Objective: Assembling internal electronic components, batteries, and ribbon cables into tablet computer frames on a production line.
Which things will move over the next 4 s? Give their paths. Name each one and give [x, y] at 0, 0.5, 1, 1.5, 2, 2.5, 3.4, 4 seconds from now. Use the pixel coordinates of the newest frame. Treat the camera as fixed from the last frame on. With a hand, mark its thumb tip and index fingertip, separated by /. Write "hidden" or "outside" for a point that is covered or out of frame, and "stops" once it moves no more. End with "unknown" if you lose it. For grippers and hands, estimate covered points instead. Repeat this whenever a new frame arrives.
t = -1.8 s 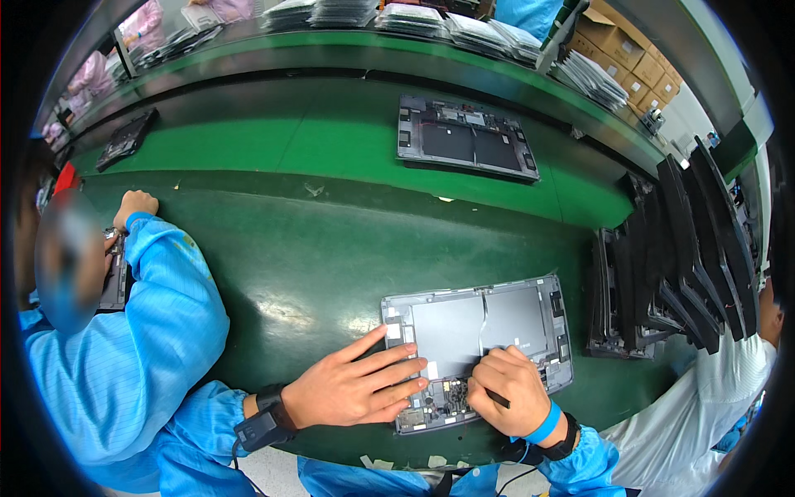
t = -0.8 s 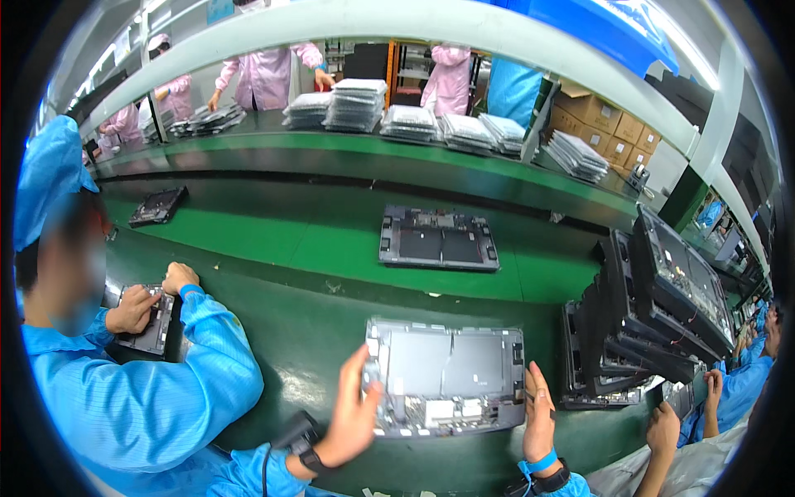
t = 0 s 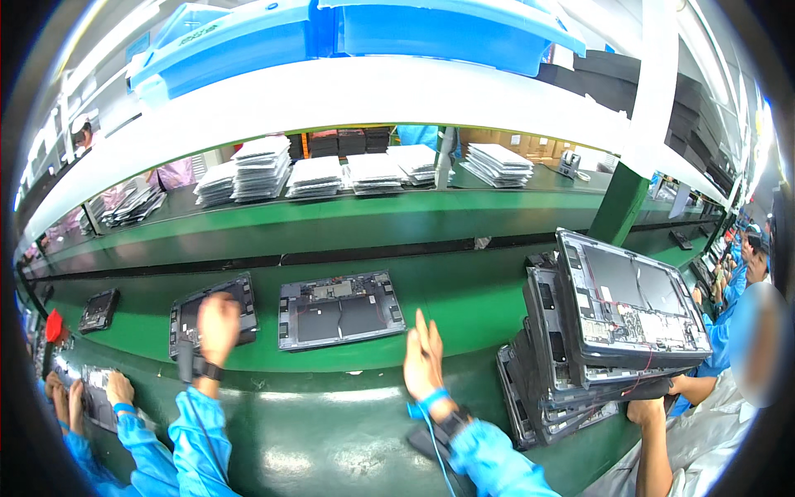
open tablet frame on foam pad: [339, 311] [340, 323] [368, 485] [412, 486] [398, 482] [396, 490] [410, 485] [410, 485]
black tweezers: [426, 353] [417, 348] [460, 428] outside [497, 439] outside outside outside
left hand: [233, 306]/[222, 294] [273, 308]/[286, 311] outside [349, 443]/[335, 410] outside/[311, 496] outside outside outside
right hand: [411, 333]/[419, 311] [408, 328]/[410, 316] [441, 410]/[430, 387] outside/[487, 475] [479, 421]/[446, 412] outside outside outside

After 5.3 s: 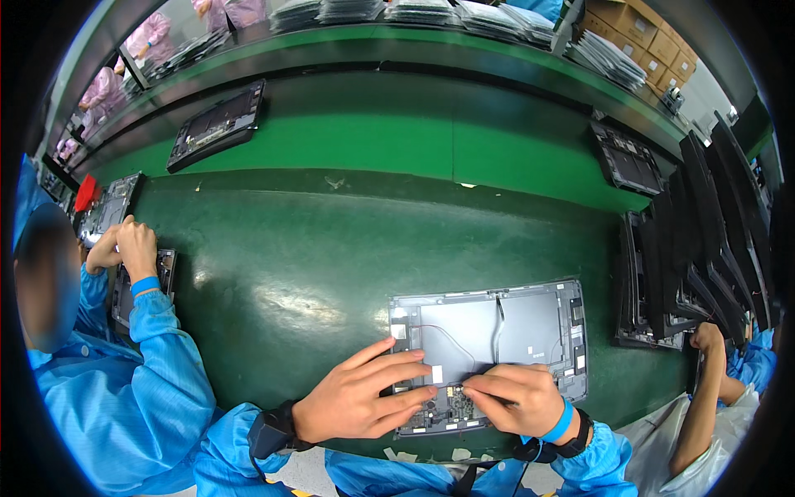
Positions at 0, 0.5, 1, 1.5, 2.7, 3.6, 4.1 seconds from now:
black tweezers: [494, 398] [497, 403] [499, 400] [496, 397] [498, 390] [453, 314] [457, 318]
left hand: [411, 408]/[436, 395] [402, 408]/[424, 394] [416, 411]/[435, 393] [414, 395]/[428, 387] [393, 395]/[409, 387] [404, 336]/[416, 326] [399, 335]/[414, 328]
right hand: [469, 394]/[469, 386] [474, 394]/[473, 387] [474, 392]/[474, 386] [472, 392]/[471, 385] [473, 388]/[474, 383] [430, 322]/[430, 318] [436, 325]/[437, 323]

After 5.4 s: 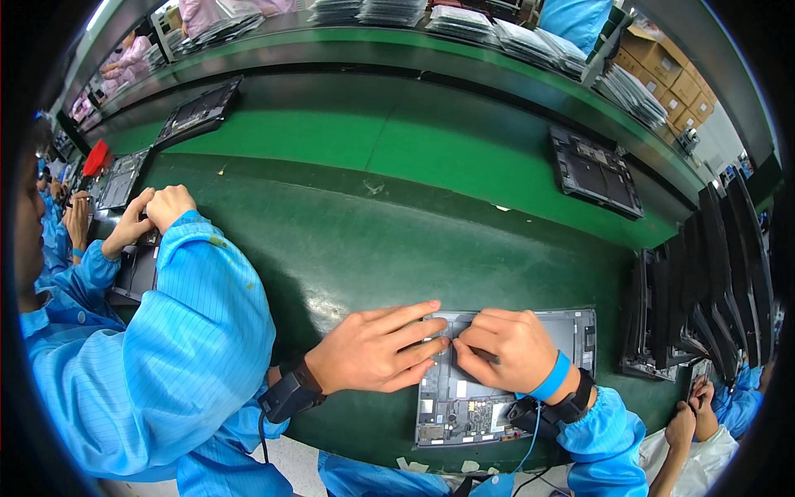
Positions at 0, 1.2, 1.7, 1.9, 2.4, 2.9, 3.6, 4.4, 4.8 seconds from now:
black tweezers: [481, 353] [479, 414] [495, 394] [490, 405] [495, 408] [480, 424] [516, 423] [512, 419] [510, 419]
left hand: [424, 360]/[441, 345] [428, 354]/[443, 339] [429, 391]/[447, 369] [430, 399]/[448, 378] [429, 399]/[447, 383] [429, 395]/[450, 382] [424, 412]/[449, 394] [421, 413]/[443, 400] [423, 412]/[441, 398]
right hand: [459, 348]/[473, 349] [457, 386]/[468, 395] [469, 385]/[474, 389] [462, 398]/[467, 401] [464, 396]/[472, 401] [454, 404]/[468, 411] [487, 409]/[494, 413] stops

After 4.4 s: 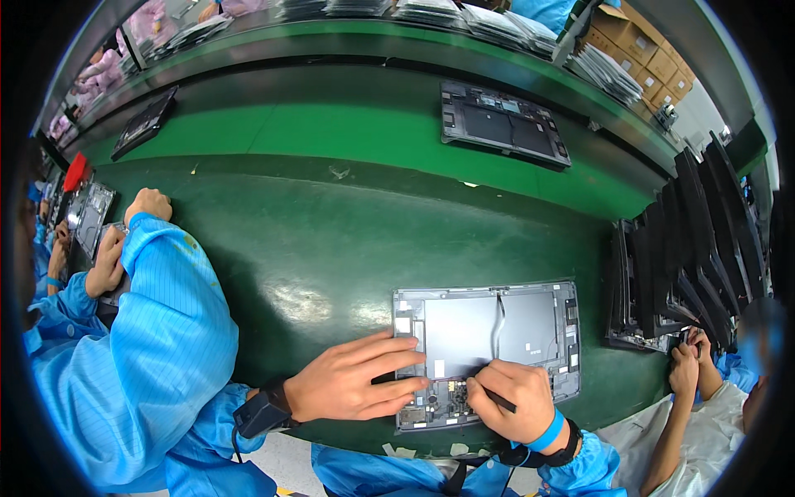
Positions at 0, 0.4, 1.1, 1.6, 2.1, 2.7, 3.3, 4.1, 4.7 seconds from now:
open tablet frame on foam pad: [488, 353] [487, 355] [486, 354] [486, 355] [478, 349] [768, 225] [746, 226] stops
open tablet frame on foam pad: [504, 125] [504, 125] [504, 125] [504, 125] [504, 125] [504, 125] [504, 125] [467, 183] [526, 369]
black tweezers: [497, 399] [495, 399] [502, 397] [496, 408] [598, 388] [595, 333] [585, 276] [556, 214] [593, 391]
left hand: [403, 398]/[424, 383] [404, 397]/[421, 382] [406, 397]/[417, 382] [405, 397]/[422, 383] [378, 394]/[373, 341] [726, 151]/[690, 93] [636, 114]/[599, 38] [353, 205]/[378, 203] outside/[557, 494]
right hand: [469, 387]/[481, 391] [469, 386]/[479, 391] [473, 387]/[483, 389] [465, 397]/[480, 393] [584, 355]/[581, 321] unknown

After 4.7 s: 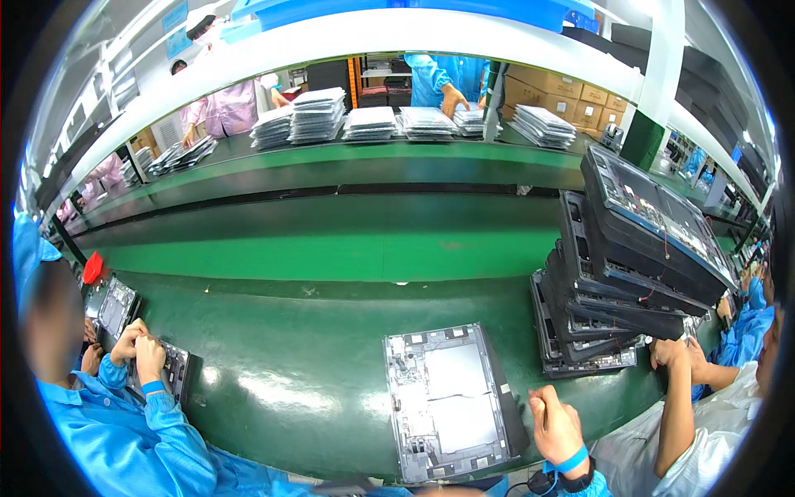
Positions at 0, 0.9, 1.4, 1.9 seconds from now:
black tweezers: [544, 416] [512, 348] [513, 417] [546, 423]
left hand: outside [372, 423]/[355, 423] [389, 420]/[391, 414] [397, 414]/[395, 401]
right hand: [533, 400]/[530, 396] [499, 325]/[498, 326] [499, 407]/[508, 399] [523, 407]/[512, 411]

